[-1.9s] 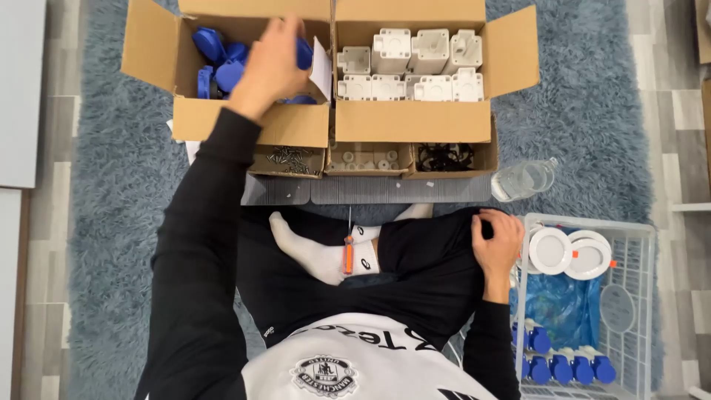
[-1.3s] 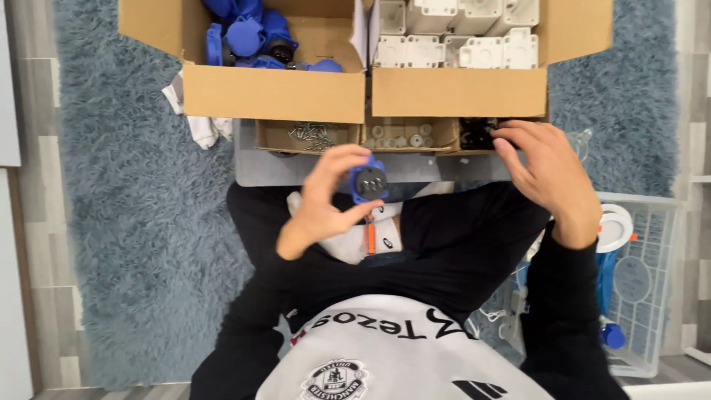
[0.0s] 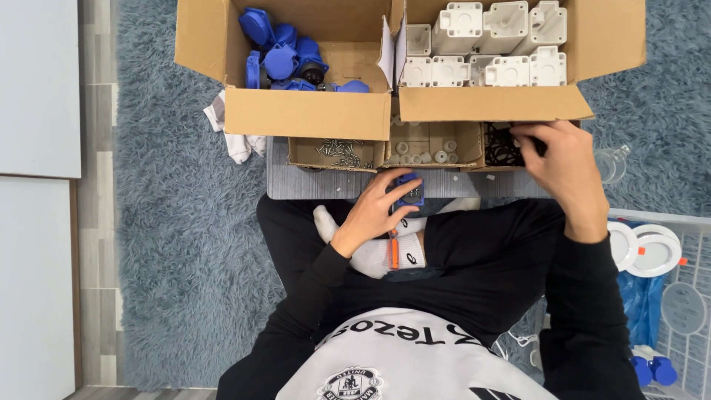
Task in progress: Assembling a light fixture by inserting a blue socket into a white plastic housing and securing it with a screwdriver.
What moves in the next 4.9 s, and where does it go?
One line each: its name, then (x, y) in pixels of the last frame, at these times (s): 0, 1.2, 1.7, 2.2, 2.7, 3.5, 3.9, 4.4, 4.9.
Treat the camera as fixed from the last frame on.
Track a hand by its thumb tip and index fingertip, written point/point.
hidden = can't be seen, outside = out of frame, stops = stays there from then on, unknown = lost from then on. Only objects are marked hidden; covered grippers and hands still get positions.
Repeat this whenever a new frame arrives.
black rubber gasket: hidden (427, 213) (421, 210) (419, 212) (414, 196) (415, 197) (417, 196) (417, 198) (412, 194)
left hand: (414, 210)/(420, 182) (420, 212)/(421, 211) (410, 211)/(415, 213) (408, 214)/(411, 215) (402, 198)/(405, 198) (408, 199)/(410, 200) (408, 201)/(410, 202) (408, 204)/(408, 203) (412, 207)/(401, 182)
right hand: (523, 141)/(517, 130) (436, 213)/(434, 212) (429, 214)/(431, 210) (429, 213)/(431, 210) (425, 196)/(424, 194) (426, 197)/(425, 195) (428, 202)/(427, 200) stops

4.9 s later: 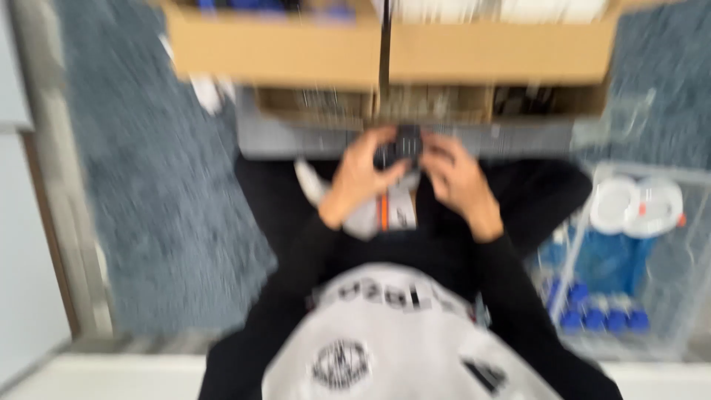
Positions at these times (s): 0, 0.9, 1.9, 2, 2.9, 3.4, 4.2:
blue socket with flip lid: (407, 144) (405, 154) (365, 197) (370, 198) (399, 213) (407, 215) (399, 216)
black rubber gasket: (405, 148) (404, 155) (368, 191) (373, 191) hidden hidden hidden
white plastic housing: hidden hidden outside outside (422, 198) (424, 204) (414, 213)
left hand: (405, 163)/(393, 134) (408, 167)/(397, 133) (376, 212)/(366, 166) (375, 210)/(372, 166) (409, 226)/(401, 189) (413, 227)/(408, 196) (415, 233)/(402, 180)
right hand: (423, 160)/(423, 157) (418, 168)/(417, 165) outside outside (406, 216)/(406, 173) (407, 217)/(405, 177) (396, 222)/(397, 185)

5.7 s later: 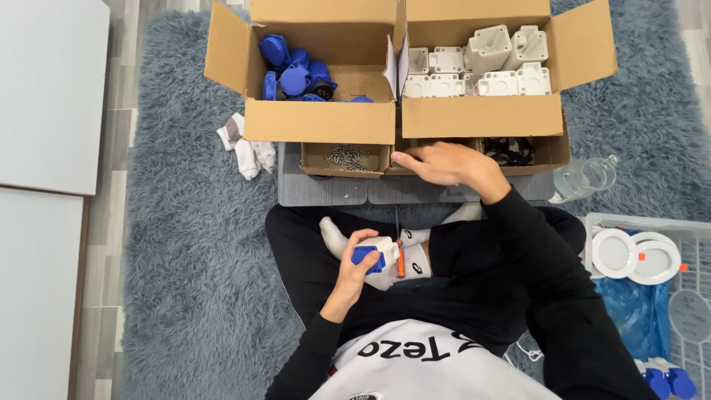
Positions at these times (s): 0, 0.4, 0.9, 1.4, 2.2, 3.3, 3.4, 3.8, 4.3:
blue socket with flip lid: (368, 259) (370, 260) (364, 258) (372, 253) (381, 257) (411, 266) (400, 258) (386, 246) (378, 247)
white plastic housing: (382, 250) (383, 252) (381, 251) (387, 245) (390, 246) (410, 248) (406, 246) (399, 237) (391, 240)
small white threaded cap: hidden hidden (423, 171) (409, 253) (405, 247) (422, 242) (422, 248) (410, 237) (401, 240)
clear glass mug: (583, 178) (583, 178) (583, 178) (583, 178) (583, 178) (583, 178) (583, 178) (580, 166) (571, 165)
left hand: (380, 250)/(376, 235) (384, 252)/(379, 235) (374, 246)/(375, 234) (383, 241)/(382, 228) (402, 250)/(392, 231) (433, 274)/(418, 241) (424, 267)/(409, 237) (394, 237)/(396, 225) (385, 238)/(388, 228)
right hand: (394, 154)/(411, 161) (393, 151)/(417, 157) (420, 181)/(427, 176) (408, 259)/(406, 246) (408, 254)/(408, 250) (424, 229)/(417, 261) (438, 230)/(432, 258) (571, 153)/(616, 137) (554, 166)/(596, 138)

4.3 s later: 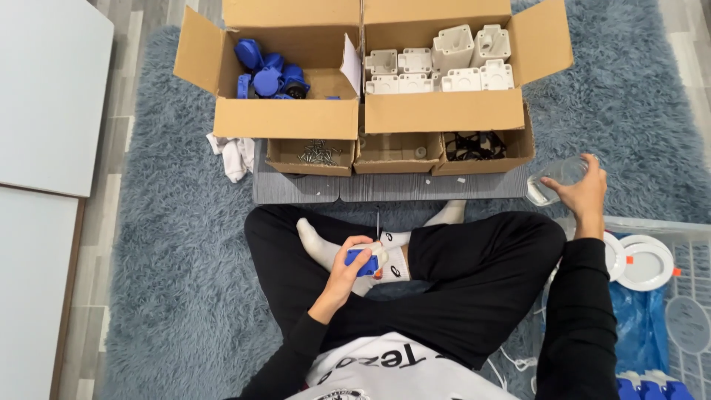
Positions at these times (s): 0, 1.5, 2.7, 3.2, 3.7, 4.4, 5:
blue socket with flip lid: (360, 262) (341, 253) (344, 256) (347, 256) (349, 255) (376, 238) (391, 197)
white plastic housing: (373, 256) (357, 250) (362, 253) (364, 253) (365, 254) (389, 231) (394, 201)
small white threaded cap: (383, 256) (369, 249) (374, 252) (375, 251) (372, 254) (395, 227) (406, 194)
clear glass mug: (558, 181) hidden hidden (504, 314) (620, 165) (578, 171) (560, 185)
left hand: (367, 253)/(371, 243) (344, 244)/(357, 235) (349, 246)/(360, 236) (350, 245)/(363, 236) (350, 257)/(358, 241) (386, 252)/(381, 217) (403, 218)/(390, 181)

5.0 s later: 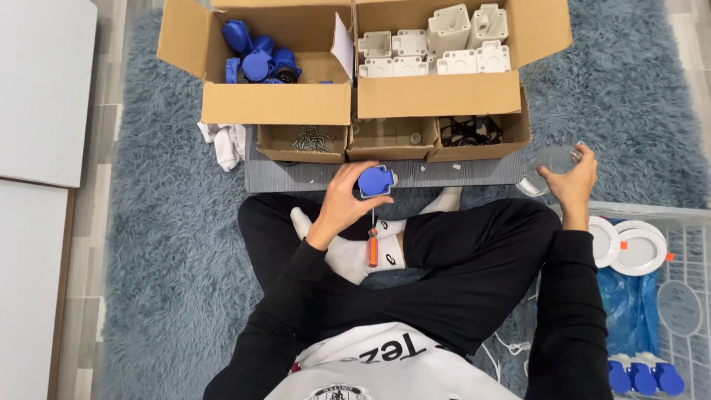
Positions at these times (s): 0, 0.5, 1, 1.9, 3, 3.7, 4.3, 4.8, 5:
blue socket with flip lid: (374, 181) (371, 163) (365, 169) stops
white plastic housing: (377, 186) (377, 167) (367, 174) stops
small white threaded cap: (393, 178) (394, 163) hidden hidden hidden hidden hidden hidden hidden
orange-handled screwdriver: (373, 240) (373, 240) (369, 243) (427, 197) (342, 131) (345, 132) (376, 132) (399, 153) (403, 163)
small metal screw: hidden hidden hidden hidden hidden hidden (290, 130) (297, 150) (300, 162)
left hand: (390, 202)/(377, 165) (392, 190)/(374, 151) (388, 189)/(366, 155) (337, 221)/(335, 215) (341, 220)/(338, 215) (341, 219)/(337, 214) (293, 169)/(278, 153) (299, 156)/(300, 145) (302, 165)/(301, 156)
right hand: (541, 168)/(578, 144) (547, 166)/(572, 154) (380, 255)/(361, 237) (458, 204)/(488, 187) (346, 135)/(359, 122) (347, 135)/(359, 120) (407, 131)/(424, 120) (437, 152)/(455, 142) (444, 162)/(460, 152)

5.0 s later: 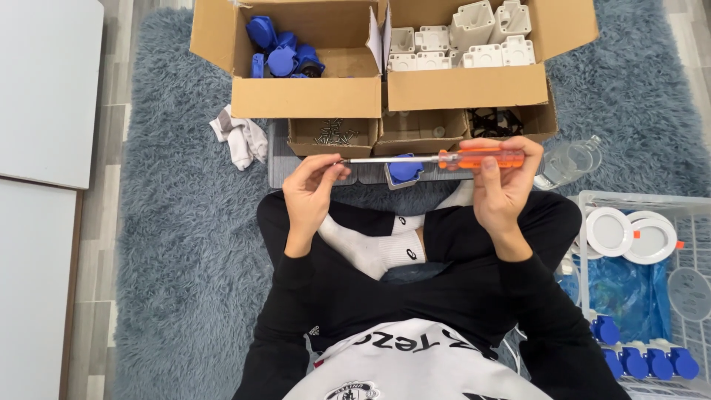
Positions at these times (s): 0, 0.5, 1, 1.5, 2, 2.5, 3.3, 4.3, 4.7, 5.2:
orange-handled screwdriver: (449, 159) (457, 181) (463, 191) (458, 175) (460, 111) (443, 110) (431, 119) (430, 120) (422, 125) (423, 124)
small metal screw: (343, 161) (356, 181) (374, 197) (390, 209) (409, 149) (407, 155) (407, 160) stops
left hand: (340, 166)/(340, 156) (353, 185)/(351, 174) (369, 197)/(374, 193) (389, 211)/(391, 208) (408, 188)/(393, 163) (409, 188)/(401, 164) stops
right hand: (491, 156)/(506, 147) (502, 180)/(517, 170) (495, 193)/(515, 171) (465, 176)/(503, 122) (476, 91)/(502, 65) (442, 103)/(463, 55) (431, 120)/(437, 69) (416, 122)/(421, 80) (409, 123)/(408, 84) (412, 124)/(409, 85)

